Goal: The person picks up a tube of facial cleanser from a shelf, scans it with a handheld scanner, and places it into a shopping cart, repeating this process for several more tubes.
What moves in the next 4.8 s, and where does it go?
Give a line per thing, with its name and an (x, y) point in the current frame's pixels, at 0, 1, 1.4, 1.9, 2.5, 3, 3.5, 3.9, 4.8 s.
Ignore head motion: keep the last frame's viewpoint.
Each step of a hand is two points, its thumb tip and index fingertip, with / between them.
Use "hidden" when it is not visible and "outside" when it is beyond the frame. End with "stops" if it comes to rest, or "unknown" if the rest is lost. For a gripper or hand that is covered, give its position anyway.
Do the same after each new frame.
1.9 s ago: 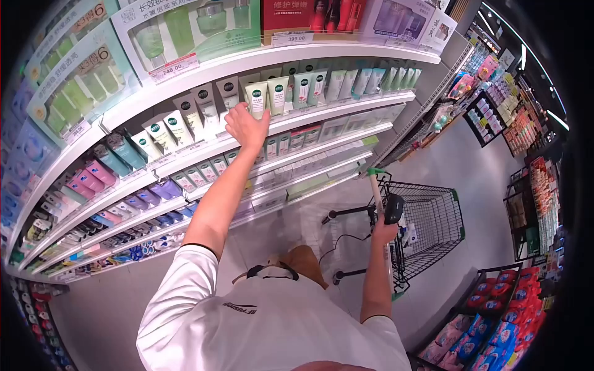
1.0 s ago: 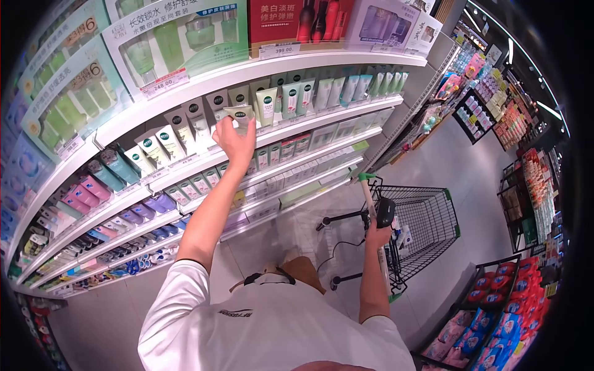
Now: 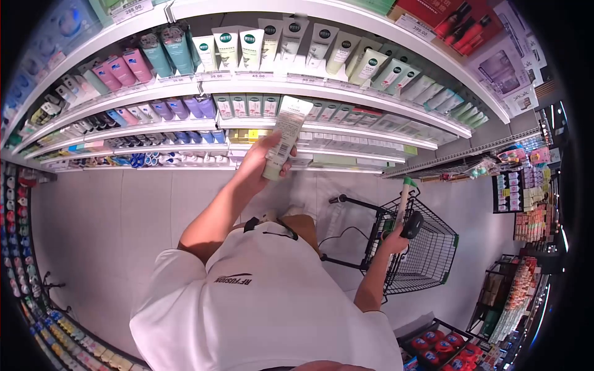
pale yellow-green cleanser tube: (286, 135) (290, 136) (318, 151) (391, 180) (424, 233) (427, 246) hidden hidden hidden
black handheld barcode scanner: (412, 224) (379, 218) (320, 225) (382, 250) (401, 259) (404, 261) (406, 247) (421, 243) (418, 232)
left hand: (275, 130)/(294, 140) (283, 133)/(289, 147) (314, 153)/(312, 163) (379, 193)/(383, 181) (421, 236)/(417, 228) (422, 244)/(423, 236) (411, 234)/(414, 229) (390, 191)/(395, 181) (380, 81)/(363, 57)
right hand: (401, 223)/(399, 232) (364, 224)/(369, 224) (322, 241)/(323, 225) (370, 255)/(378, 250) (393, 261)/(395, 258) (398, 268)/(401, 263) (396, 248)/(399, 247) (409, 241)/(415, 238) (410, 231)/(411, 229)

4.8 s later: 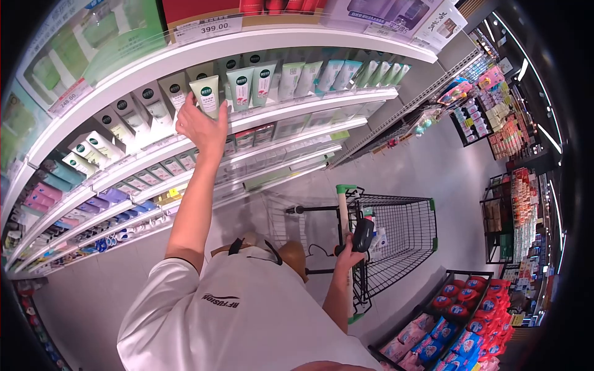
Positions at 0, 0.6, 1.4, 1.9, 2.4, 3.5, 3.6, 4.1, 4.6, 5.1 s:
pale yellow-green cleanser tube: (207, 96) (213, 109) (206, 179) (255, 188) (339, 226) (389, 216) (387, 217) (392, 220) stops
black handheld barcode scanner: (362, 235) (361, 234) (267, 246) (269, 256) (313, 276) (356, 271) (362, 269) (376, 268) (382, 265) (384, 262)
left hand: (227, 105)/(193, 93) (221, 112)/(201, 94) (192, 170)/(214, 175) (258, 201)/(258, 199) (335, 237)/(335, 234) (387, 226)/(387, 220) (384, 227)/(384, 221) (390, 228)/(386, 220) (389, 223)/(384, 216) (399, 221)/(389, 214)
right hand: (351, 237)/(352, 234) (349, 237)/(350, 235) (269, 263)/(267, 247) (276, 270)/(277, 256) (307, 290)/(318, 272) (345, 278)/(354, 273) (352, 278)/(360, 272) (367, 276)/(375, 270) (374, 273)/(383, 265) (377, 268)/(384, 264)

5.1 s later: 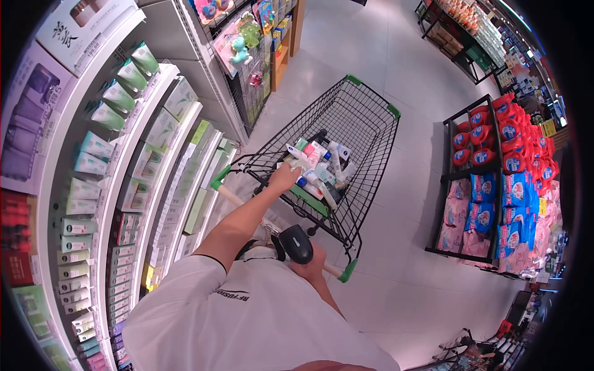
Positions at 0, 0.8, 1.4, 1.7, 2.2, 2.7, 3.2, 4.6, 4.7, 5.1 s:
black handheld barcode scanner: (296, 244) (290, 244) (275, 242) (276, 233) (257, 210) (250, 192) (254, 196) (246, 205) (244, 207) (236, 220)
black wire shopping cart with green trim: (327, 156) (327, 156) (327, 156) (328, 147) (324, 133) (322, 128) (325, 132) (319, 146) stops
left hand: (300, 167)/(289, 166) (297, 167)/(288, 165) (289, 179)/(288, 172) (218, 207)/(219, 200) (201, 306)/(200, 306) (198, 289)/(197, 287) (204, 299)/(203, 298) (133, 273)/(128, 271) (109, 273)/(101, 275) (80, 254)/(70, 262)
right hand: (291, 257)/(297, 247) (286, 255)/(293, 246) (271, 251)/(276, 245) (269, 242)/(278, 233) (247, 222)/(256, 212) (243, 204)/(252, 196) (247, 206)/(254, 199) (241, 217)/(249, 210) (238, 218)/(248, 209) (234, 233)/(239, 222)

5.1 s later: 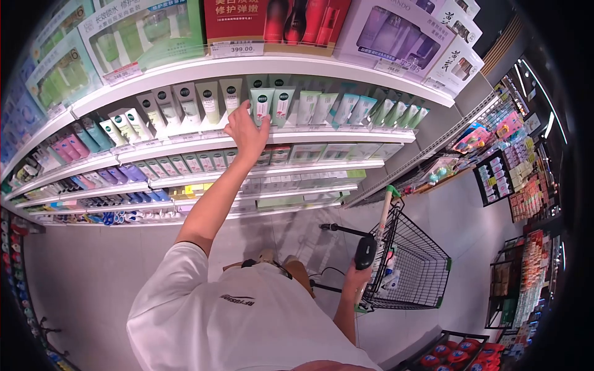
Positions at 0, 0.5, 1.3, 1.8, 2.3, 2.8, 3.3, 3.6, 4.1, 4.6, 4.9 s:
mint green cleanser tube: (262, 106) (261, 104) (238, 113) (309, 210) (368, 206) (355, 214) (345, 215) (355, 213) (409, 234) (407, 255) (408, 257)
black handheld barcode scanner: (366, 252) (288, 264) (330, 244) (351, 240) (384, 250) (350, 254) (350, 254) (363, 251) (378, 279) (384, 296) (384, 298)
black wire shopping cart with green trim: (410, 263) (410, 263) (410, 263) (410, 263) (410, 263) (410, 263) (410, 263) (410, 263) (410, 263) (410, 263) (412, 275)
left hand: (267, 119)/(248, 103) (269, 117)/(251, 103) (253, 116)/(236, 106) (316, 203)/(312, 205) (369, 200)/(376, 209) (358, 209)/(355, 216) (349, 219)/(342, 223) (356, 224)/(354, 218) (402, 241)/(410, 230) (398, 259)/(398, 252) (401, 260)/(398, 253)
right hand: (355, 256)/(363, 255) (293, 266)/(296, 264) (324, 254)/(329, 252) (347, 254)/(353, 243) (373, 255)/(379, 252) (353, 267)/(357, 257) (351, 264)/(353, 254) (359, 261)/(364, 252) (369, 279)/(374, 279) (376, 288)/(380, 294) (378, 288)/(378, 293)

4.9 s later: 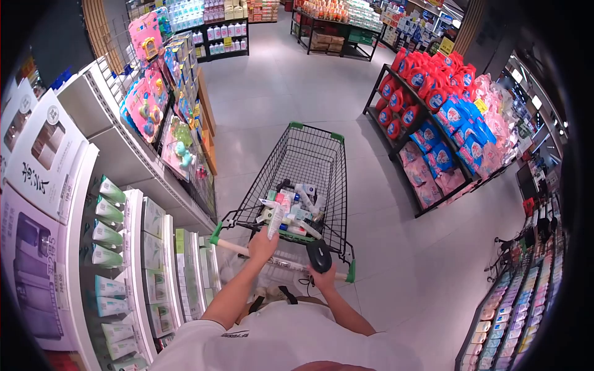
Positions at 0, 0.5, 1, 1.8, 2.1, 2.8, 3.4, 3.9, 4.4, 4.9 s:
mint green cleanser tube: (275, 221) (276, 223) (272, 208) (284, 200) (286, 206) (283, 210) (285, 207) (275, 213) hidden hidden
black handheld barcode scanner: (319, 256) (311, 260) (308, 260) (307, 257) (306, 256) (304, 259) (306, 258) (307, 251) (284, 250) (234, 258)
black wire shopping cart with green trim: (299, 190) (301, 192) (303, 192) (302, 193) (302, 193) (302, 193) (302, 193) (293, 186) (290, 193) (282, 191)
left hand: (277, 233)/(268, 232) (277, 236)/(269, 236) (275, 218)/(274, 222) (282, 209)/(279, 205) (285, 209)/(282, 216) (285, 210)/(284, 210) (287, 214)/(285, 212) (287, 229)/(283, 225) (261, 274)/(251, 263) outside
right hand: (306, 266)/(312, 263) (301, 271)/(306, 265) (300, 271)/(305, 265) (302, 270)/(309, 260) (300, 271)/(310, 261) (301, 274)/(307, 260) (307, 273)/(311, 261) (310, 264)/(312, 250) (281, 262)/(282, 256) (235, 273)/(234, 265)

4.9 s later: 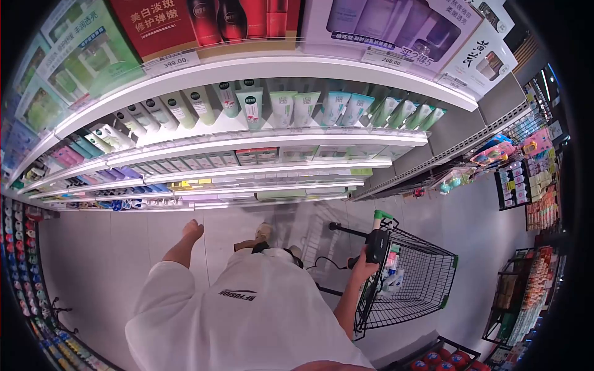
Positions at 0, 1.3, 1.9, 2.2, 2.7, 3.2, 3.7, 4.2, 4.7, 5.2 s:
mint green cleanser tube: (251, 108) (257, 108) (260, 111) (245, 117) (250, 161) (292, 169) (306, 203) (236, 242) (321, 205) (379, 229)
black handheld barcode scanner: (377, 247) (387, 237) (388, 237) (389, 237) (389, 237) (337, 243) (328, 253) (374, 270) (371, 267) (363, 279)
left hand: (201, 226)/(196, 225) (252, 121)/(234, 102) (256, 121)/(243, 111) (250, 122)/(237, 110) (234, 154)/(255, 150) (283, 160)/(310, 174) (311, 212)/(308, 212) (239, 252)/(235, 253) (323, 222)/(321, 218) (376, 246)/(377, 235)
right hand: (363, 247)/(368, 245) (377, 238)/(378, 238) (377, 235)/(380, 236) (377, 236)/(381, 237) (377, 237)/(379, 236) (326, 255)/(329, 251) (325, 271)/(331, 258) (360, 274)/(366, 271) (360, 271)/(368, 270) (349, 284)/(353, 280)

